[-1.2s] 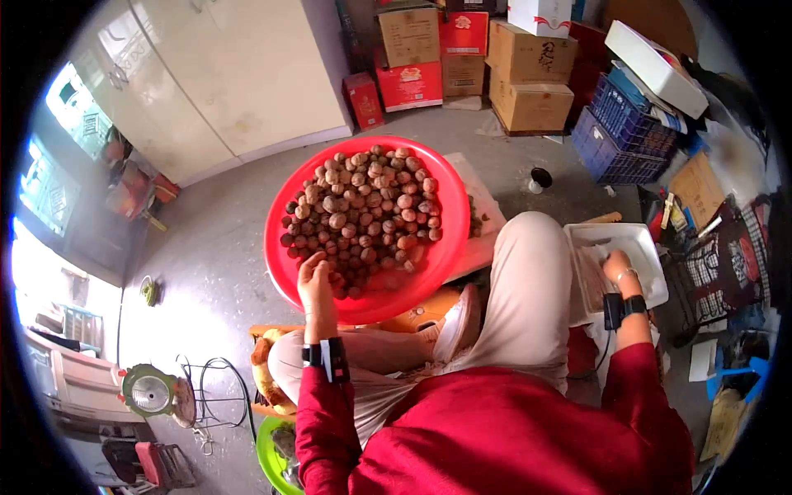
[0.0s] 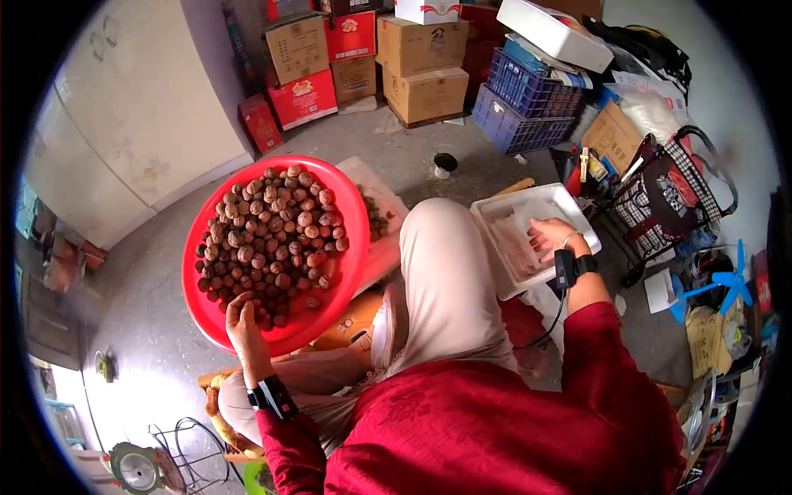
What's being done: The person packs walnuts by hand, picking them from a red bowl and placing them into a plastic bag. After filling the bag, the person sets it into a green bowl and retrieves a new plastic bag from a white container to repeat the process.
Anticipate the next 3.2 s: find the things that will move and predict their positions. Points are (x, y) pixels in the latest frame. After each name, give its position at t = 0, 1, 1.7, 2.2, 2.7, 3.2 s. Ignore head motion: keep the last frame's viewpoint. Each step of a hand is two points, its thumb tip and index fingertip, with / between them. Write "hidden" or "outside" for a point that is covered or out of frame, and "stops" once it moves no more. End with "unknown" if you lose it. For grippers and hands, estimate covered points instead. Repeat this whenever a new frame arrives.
small clear plastic bag: (515, 244) (394, 192) (253, 294) (258, 293) (258, 298) (263, 299)
left hand: (246, 297)/(246, 289) (255, 294)/(254, 290) (256, 295)/(256, 289) (253, 297)/(258, 295) (241, 310)/(239, 308) (251, 295)/(249, 291)
right hand: (528, 218)/(527, 229) (392, 179)/(393, 183) (247, 285)/(249, 289) (249, 284)/(253, 290) (265, 283)/(270, 286) (326, 308)/(323, 304)

